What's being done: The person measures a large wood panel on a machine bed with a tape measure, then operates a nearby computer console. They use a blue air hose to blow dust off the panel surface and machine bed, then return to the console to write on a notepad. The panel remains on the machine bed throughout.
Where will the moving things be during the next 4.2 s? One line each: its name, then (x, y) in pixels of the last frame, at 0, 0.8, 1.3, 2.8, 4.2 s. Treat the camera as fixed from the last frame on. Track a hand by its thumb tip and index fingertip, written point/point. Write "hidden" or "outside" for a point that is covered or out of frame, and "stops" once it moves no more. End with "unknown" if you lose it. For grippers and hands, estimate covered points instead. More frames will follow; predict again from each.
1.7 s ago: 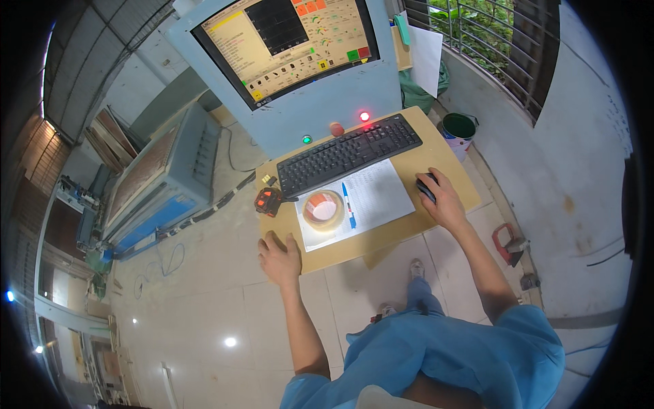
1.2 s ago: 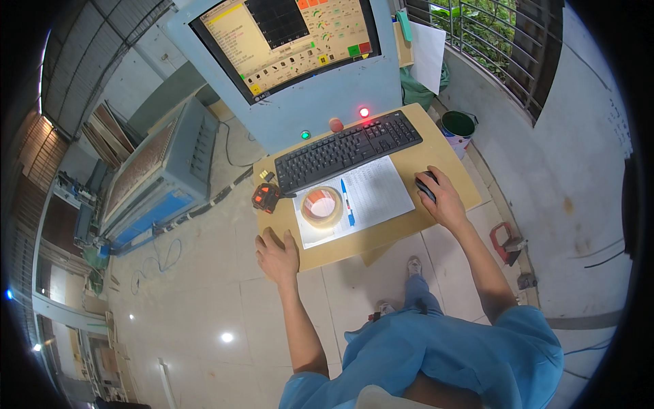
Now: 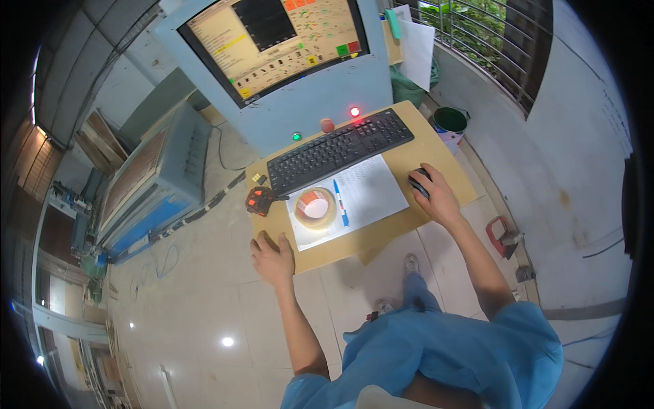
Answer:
right hand: (416, 193)/(412, 174) (385, 133)/(378, 129) (363, 130)/(355, 126) (408, 139)/(402, 134) (418, 192)/(417, 172)

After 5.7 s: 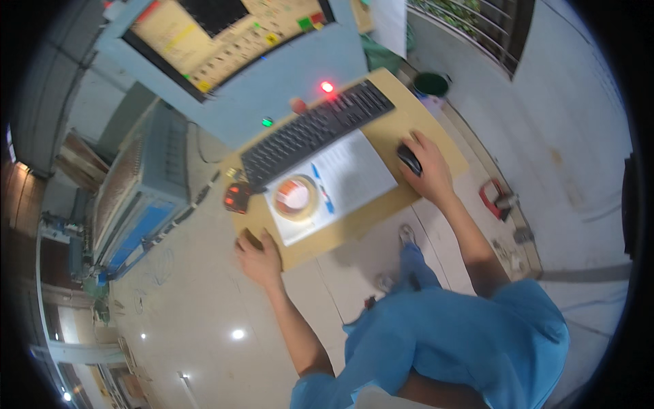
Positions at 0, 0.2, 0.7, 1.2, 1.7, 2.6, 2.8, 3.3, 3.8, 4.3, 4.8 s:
black computer mouse: (410, 158) (409, 157) (409, 157) (408, 159) (409, 158) (412, 156) (412, 156) (416, 152) (428, 149) (438, 145) (438, 145)
left hand: (263, 232)/(243, 231) (264, 231)/(244, 231) (266, 232)/(244, 230) (266, 231)/(244, 230) (266, 231)/(245, 230) (265, 231)/(244, 230) (265, 231)/(244, 230) (268, 229)/(247, 228) (275, 229)/(250, 226) (237, 264)/(232, 261) (260, 369)/(264, 370)
right hand: (410, 163)/(408, 140) (405, 166)/(401, 145) (407, 168)/(400, 148) (409, 169)/(401, 150) (408, 169)/(401, 150) (411, 166)/(404, 147) (410, 166)/(404, 147) (414, 157)/(415, 133) (447, 131)/(449, 118) (431, 256)/(436, 250) (208, 231)/(211, 232)

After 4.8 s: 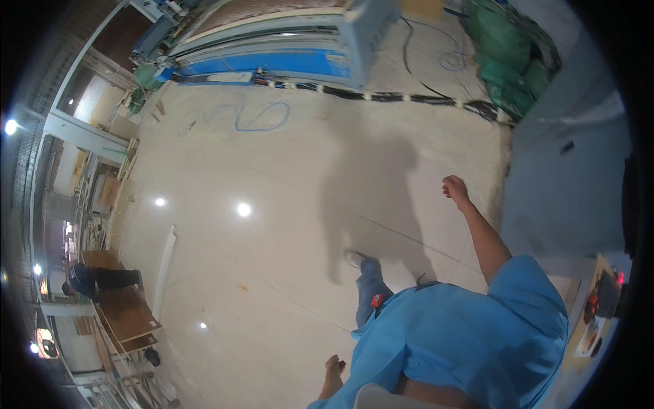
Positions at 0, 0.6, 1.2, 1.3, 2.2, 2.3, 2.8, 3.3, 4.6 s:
blue air blow gun with hose: (191, 125) (191, 125) (191, 125) (191, 125) (192, 125) (194, 127) (182, 124) (164, 116) (311, 153)
left hand: (337, 350)/(340, 353) (239, 205)/(243, 208) (203, 214)/(203, 218) (188, 194)/(189, 194) (184, 111)/(185, 110) (182, 111)/(184, 109) (188, 119)/(189, 119) (170, 120)/(169, 122) (225, 113)/(227, 112)
right hand: (443, 184)/(442, 187) (327, 166)/(328, 171) (220, 125)/(222, 128) (218, 128)/(221, 129) (195, 127)/(196, 124) (197, 129)/(197, 126) (182, 127)/(184, 129) (169, 112)/(171, 119) (321, 164)/(313, 158)

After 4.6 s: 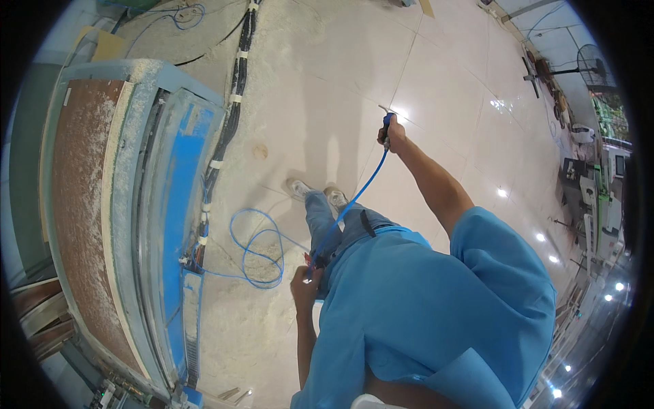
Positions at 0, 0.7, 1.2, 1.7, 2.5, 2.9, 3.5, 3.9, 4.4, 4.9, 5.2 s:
blue air blow gun with hose: (387, 123) (194, 51) (189, 44) (155, 67) (164, 66) (140, 59) (154, 55) (115, 72) (88, 73) (62, 95) (55, 117)
left hand: (320, 273)/(312, 272) (229, 242)/(240, 242) (246, 231)/(258, 232) (272, 206)/(274, 208) (323, 182)/(325, 189) (301, 195)/(307, 196) (254, 211)/(262, 216) (128, 195)/(134, 195) (101, 162)/(95, 164) (108, 157)/(98, 164) (105, 158)/(97, 162)
right hand: (394, 115)/(381, 128) (205, 49)/(215, 67) (197, 47)/(204, 64) (165, 67)/(181, 75) (170, 65)/(187, 64) (149, 58)/(162, 64) (162, 53)/(178, 58) (124, 71)/(133, 78) (95, 70)/(98, 78) (65, 93)/(69, 96) (59, 116)/(64, 116)

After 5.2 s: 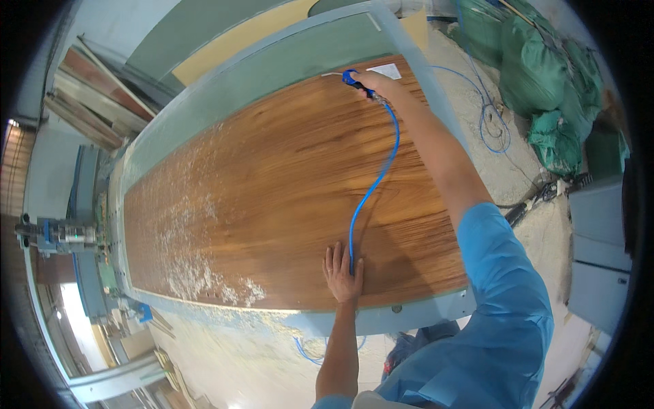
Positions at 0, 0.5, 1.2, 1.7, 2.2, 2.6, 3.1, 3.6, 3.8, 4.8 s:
blue air blow gun with hose: (354, 80) (402, 223) (378, 319) (326, 304) (260, 300) (236, 299) (306, 332) (399, 342) (383, 352) (270, 248)
left hand: (361, 260)/(347, 243) (356, 262)/(350, 248) (338, 397)/(339, 393) outside/(339, 404) outside/(342, 408) outside/(329, 408) outside/(328, 408) outside outside outside
right hand: (350, 73)/(358, 89) (402, 218)/(412, 234) (378, 317)/(384, 327) (324, 299)/(330, 311) (256, 294)/(266, 310) (233, 293)/(246, 308) (305, 327)/(317, 338) (395, 338)/(399, 347) (384, 349)/(393, 357) (267, 242)/(270, 256)

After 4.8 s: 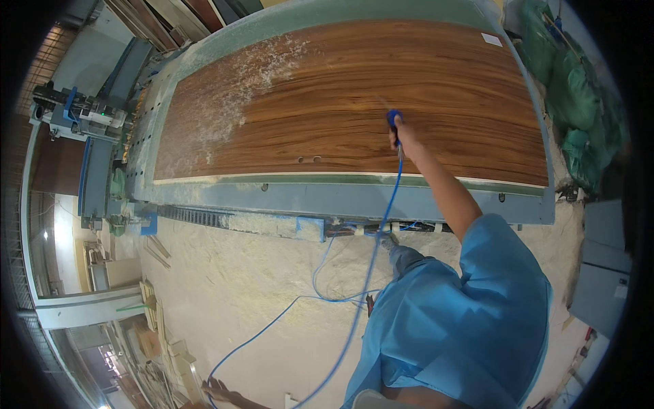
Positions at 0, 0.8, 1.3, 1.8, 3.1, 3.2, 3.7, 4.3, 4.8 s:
blue air blow gun with hose: (394, 123) (344, 165) (308, 215) (266, 182) (231, 187) (241, 197) (202, 203) (186, 185) (226, 157)
left hand: (199, 385)/(201, 379) (207, 372)/(210, 366) (221, 383)/(225, 379) (219, 389)/(223, 385) (202, 351)/(208, 350) (202, 348)/(208, 348) (181, 320)/(187, 321) (163, 272)/(172, 275) (166, 209)/(169, 205)
right hand: (394, 116)/(391, 131) (344, 160)/(353, 175) (307, 206)/(314, 222) (267, 175)/(267, 190) (230, 183)/(235, 197) (239, 192)/(244, 207) (201, 198)/(205, 210) (185, 183)/(192, 195) (226, 155)/(229, 168)

